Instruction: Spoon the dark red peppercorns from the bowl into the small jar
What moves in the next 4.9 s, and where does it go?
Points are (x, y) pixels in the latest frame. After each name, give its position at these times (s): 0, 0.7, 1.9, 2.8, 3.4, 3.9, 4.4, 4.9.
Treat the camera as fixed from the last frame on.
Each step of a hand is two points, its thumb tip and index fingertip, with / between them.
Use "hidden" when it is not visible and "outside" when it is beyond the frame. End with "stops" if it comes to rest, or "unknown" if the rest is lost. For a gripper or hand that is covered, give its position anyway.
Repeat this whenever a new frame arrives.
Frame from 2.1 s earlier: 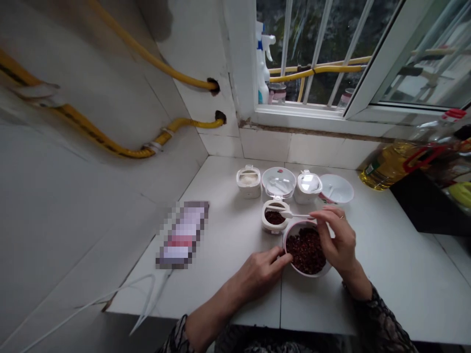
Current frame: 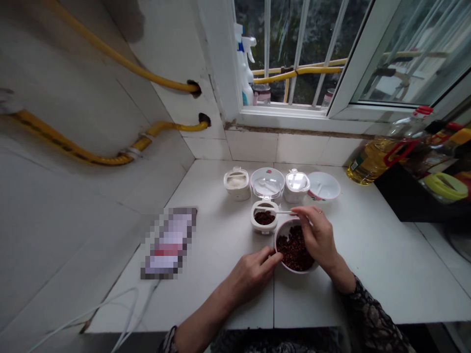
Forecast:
small white plastic spoon: (281, 212) (293, 232) (285, 211) (292, 232) (297, 228) (296, 228) (297, 222) (279, 214)
right hand: (301, 216)/(291, 211) (302, 225)/(294, 229) (305, 209)/(298, 207) (303, 222)/(295, 227) (312, 217)/(305, 220) (312, 216)/(306, 220) (311, 212)/(306, 214) (299, 216)/(287, 214)

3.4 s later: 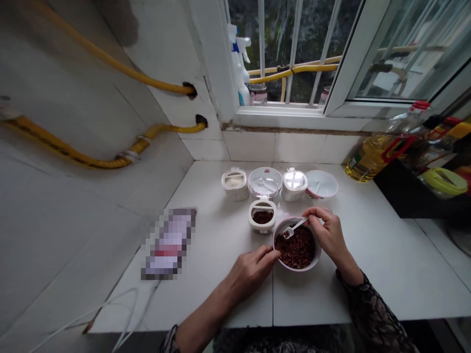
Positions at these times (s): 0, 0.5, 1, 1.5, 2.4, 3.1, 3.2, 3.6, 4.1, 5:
small white plastic spoon: (295, 227) (294, 227) (295, 221) (276, 213) (296, 228) (296, 221) (292, 213) (275, 212) (294, 224) (294, 226)
right hand: (310, 215)/(303, 219) (310, 215)/(304, 218) (308, 210)/(304, 213) (297, 214)/(284, 213) (309, 216)/(303, 220) (308, 210)/(305, 211) (307, 205)/(302, 206) (294, 216)/(280, 214) (303, 218)/(296, 221) (308, 214)/(303, 217)

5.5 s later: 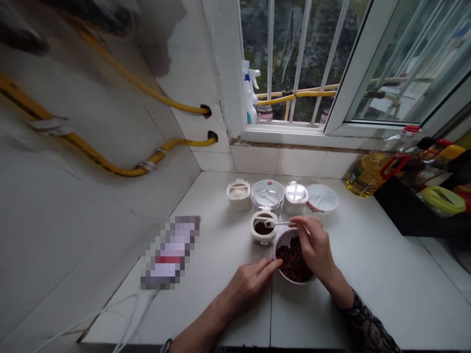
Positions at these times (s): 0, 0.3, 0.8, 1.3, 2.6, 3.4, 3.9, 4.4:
small white plastic spoon: (279, 224) (293, 229) (294, 241) (295, 240) (297, 232) (296, 240) (285, 222) (297, 234)
right hand: (299, 225)/(289, 223) (313, 226)/(303, 226) (306, 231)/(298, 235) (311, 229)/(302, 232) (312, 224)/(304, 227) (310, 228)/(303, 231) (304, 219)/(297, 218) (313, 226)/(305, 230)

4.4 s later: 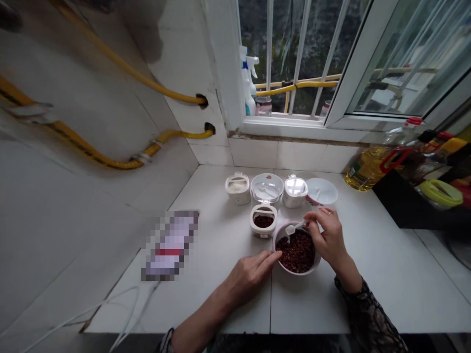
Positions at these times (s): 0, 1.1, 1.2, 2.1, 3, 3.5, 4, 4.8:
small white plastic spoon: (297, 227) (293, 225) (288, 216) (293, 234) (295, 232) (295, 232) (296, 230) (296, 223)
right hand: (312, 219)/(304, 223) (308, 215)/(302, 217) (306, 212)/(299, 211) (301, 227)/(294, 231) (310, 222)/(304, 225) (311, 221)/(305, 225) (310, 218)/(306, 221) (313, 214)/(305, 220)

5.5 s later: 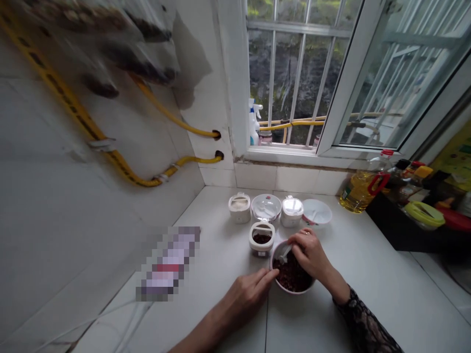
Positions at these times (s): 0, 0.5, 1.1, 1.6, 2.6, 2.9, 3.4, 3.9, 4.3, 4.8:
small white plastic spoon: (288, 252) (289, 249) (289, 249) (287, 251) (277, 230) (279, 236) (286, 251) (291, 249) (289, 245) (279, 234)
right hand: (295, 243)/(288, 248) (300, 238)/(294, 243) (302, 238)/(295, 242) (299, 239)/(291, 244) (294, 230)/(289, 229) (299, 237)/(290, 237) (295, 242)/(289, 247) (303, 236)/(298, 240) (303, 233)/(299, 235) (298, 237)/(287, 236)

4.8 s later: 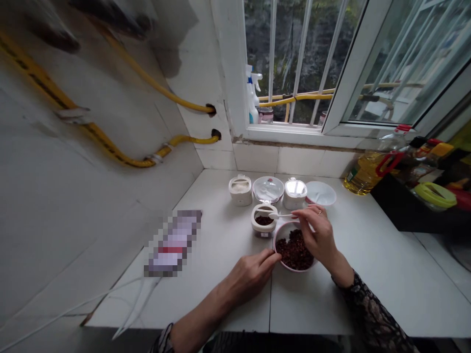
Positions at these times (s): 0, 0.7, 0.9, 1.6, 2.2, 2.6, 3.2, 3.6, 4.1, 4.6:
small white plastic spoon: (283, 216) (292, 232) (292, 233) (291, 234) (290, 223) (275, 218) (291, 234) (293, 232) (287, 221) (286, 218)
right hand: (302, 218)/(291, 218) (304, 220)/(297, 225) (305, 220)/(298, 225) (302, 221)/(295, 226) (304, 215)/(299, 216) (296, 220)/(285, 220) (301, 222)/(294, 227) (306, 220)/(299, 223) (302, 214)/(298, 214) (305, 217)/(295, 218)

